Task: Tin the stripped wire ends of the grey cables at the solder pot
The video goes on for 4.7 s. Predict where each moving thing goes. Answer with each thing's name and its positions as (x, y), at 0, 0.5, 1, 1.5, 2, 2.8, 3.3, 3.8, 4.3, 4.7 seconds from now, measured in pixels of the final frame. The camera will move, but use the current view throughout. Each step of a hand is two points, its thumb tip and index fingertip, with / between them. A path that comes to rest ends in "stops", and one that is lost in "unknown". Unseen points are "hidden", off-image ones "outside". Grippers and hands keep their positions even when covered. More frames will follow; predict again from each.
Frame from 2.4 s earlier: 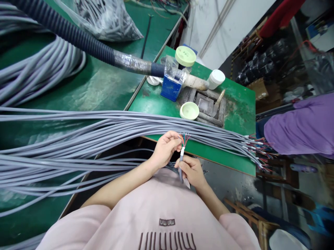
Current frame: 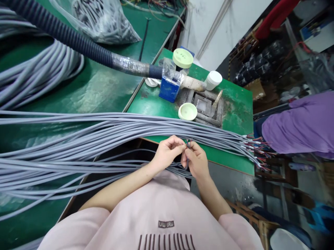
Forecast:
grey cable with stripped wire ends: (187, 149) (190, 150) (193, 151) (213, 140) (208, 141) (219, 137) (217, 136) (214, 139) (187, 156) (186, 152)
left hand: (187, 146)/(184, 147) (188, 144)/(184, 147) (189, 140)/(188, 142) (178, 138)/(182, 132) (178, 137)/(181, 131) (178, 137)/(182, 131) (177, 137)/(182, 131) (179, 137)/(181, 131) (186, 142)/(183, 145) (186, 141)/(180, 146)
right hand: (184, 149)/(185, 150) (187, 147)/(187, 148) (192, 140)/(193, 142) (195, 111)/(198, 113) (191, 112)/(191, 114) (212, 105)/(212, 107) (208, 106)/(208, 108) (204, 113)/(206, 115) (183, 144)/(182, 124) (179, 150)/(183, 128)

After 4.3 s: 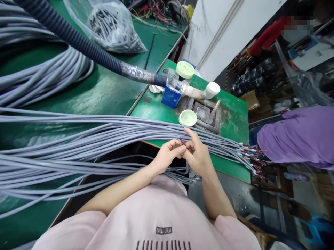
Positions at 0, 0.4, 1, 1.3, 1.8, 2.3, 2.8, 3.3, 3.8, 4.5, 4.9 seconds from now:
grey cable with stripped wire ends: (187, 160) (186, 156) (185, 159) (185, 159) (184, 157) (186, 157) (187, 156) (209, 148) (207, 145) (213, 142) (212, 142)
left hand: (187, 147)/(183, 149) (186, 145)/(181, 150) (187, 146)/(181, 150) (185, 145)/(180, 150) (184, 144)/(179, 148) (183, 144)/(179, 147) (183, 144)/(179, 146) (178, 142)/(178, 132) stops
right hand: (183, 149)/(182, 129) (180, 154)/(184, 133) (184, 159)/(187, 141) (183, 159)/(187, 141) (182, 158)/(186, 141) (184, 157)/(181, 145) (184, 155)/(179, 145) (201, 120)/(198, 118) (192, 118)/(192, 118) (208, 110)/(209, 111) (206, 112)/(208, 112)

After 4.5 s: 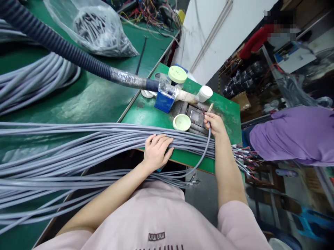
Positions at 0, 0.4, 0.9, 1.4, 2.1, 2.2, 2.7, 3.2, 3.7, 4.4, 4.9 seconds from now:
grey cable with stripped wire ends: (207, 146) (206, 146) (215, 150) (216, 201) hidden hidden hidden hidden hidden hidden hidden
grey cable with stripped wire ends: hidden hidden hidden hidden (235, 168) (189, 158) (185, 167) (187, 169) (182, 163) (179, 163) (186, 176)
left hand: (171, 148)/(174, 139) (172, 148)/(174, 139) (172, 148)/(174, 139) (176, 148)/(178, 145) (189, 174)/(191, 164) (190, 170)/(191, 165) (188, 157)/(180, 167) (189, 166)/(184, 174) (177, 151)/(175, 150) (177, 148)/(173, 145) (178, 157)/(179, 156)
right hand: (202, 114)/(203, 114) (200, 116)/(201, 115) (215, 115)/(214, 114) (236, 190)/(237, 197) (212, 171)/(205, 164) (193, 174)/(188, 169) (186, 178)/(181, 173) (186, 174)/(179, 182) (178, 160)/(174, 170) (174, 162)/(171, 171) (180, 159)/(172, 161)

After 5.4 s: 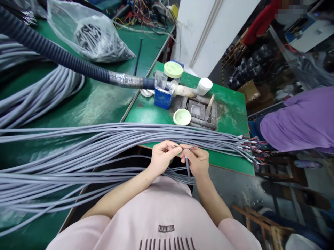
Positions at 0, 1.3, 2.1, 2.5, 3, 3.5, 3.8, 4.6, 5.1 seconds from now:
grey cable with stripped wire ends: (188, 167) (211, 150) (221, 148) (219, 147) (217, 146) (220, 142) (214, 145) (221, 143) (217, 143)
right hand: (183, 150)/(179, 148) (184, 115)/(186, 118) (202, 105)/(203, 106) (202, 107)/(203, 108) (200, 108)/(201, 108) (199, 106)/(201, 110) (187, 113)/(190, 117) (200, 106)/(202, 108) (200, 107)/(201, 107)

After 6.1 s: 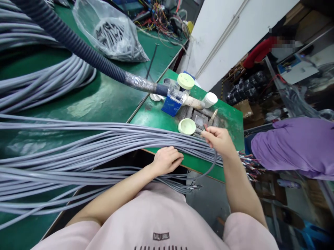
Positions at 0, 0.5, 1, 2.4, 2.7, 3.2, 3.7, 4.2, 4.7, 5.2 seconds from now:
grey cable with stripped wire ends: (215, 158) (193, 174) (193, 164) (186, 175) (187, 176) (184, 173) (191, 168) (231, 152) (218, 149) (214, 151)
left hand: (183, 159)/(183, 158) (185, 151)/(182, 151) (190, 159)/(188, 150) (190, 166)/(186, 169) (191, 168)/(188, 170) (184, 159)/(184, 161) (182, 152)/(185, 153) (179, 159)/(181, 158) stops
right hand: (202, 132)/(206, 141) (186, 154)/(184, 158) (191, 160)/(190, 148) (185, 156)/(186, 161) (198, 142)/(193, 149) (188, 148)/(186, 153) (188, 164)/(183, 160) (210, 119)/(206, 120) (199, 116)/(196, 118) (198, 116)/(195, 118)

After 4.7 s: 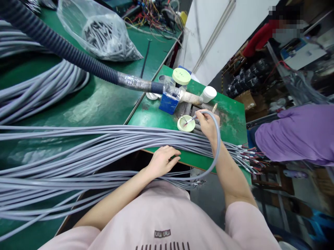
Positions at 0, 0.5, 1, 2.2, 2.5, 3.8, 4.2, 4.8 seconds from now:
grey cable with stripped wire ends: (219, 144) (214, 146) (229, 141) (230, 168) (192, 170) hidden hidden (174, 174)
left hand: (180, 158)/(181, 156) (179, 158)/(180, 156) (179, 158)/(180, 156) (182, 154)/(183, 153) (191, 161)/(193, 161) (178, 167)/(181, 161) (173, 165)/(175, 160) (171, 174)/(178, 168)
right hand: (197, 112)/(195, 114) (196, 111)/(193, 115) (220, 105)/(217, 107) (211, 149)/(208, 142) (196, 179)/(188, 179) unknown

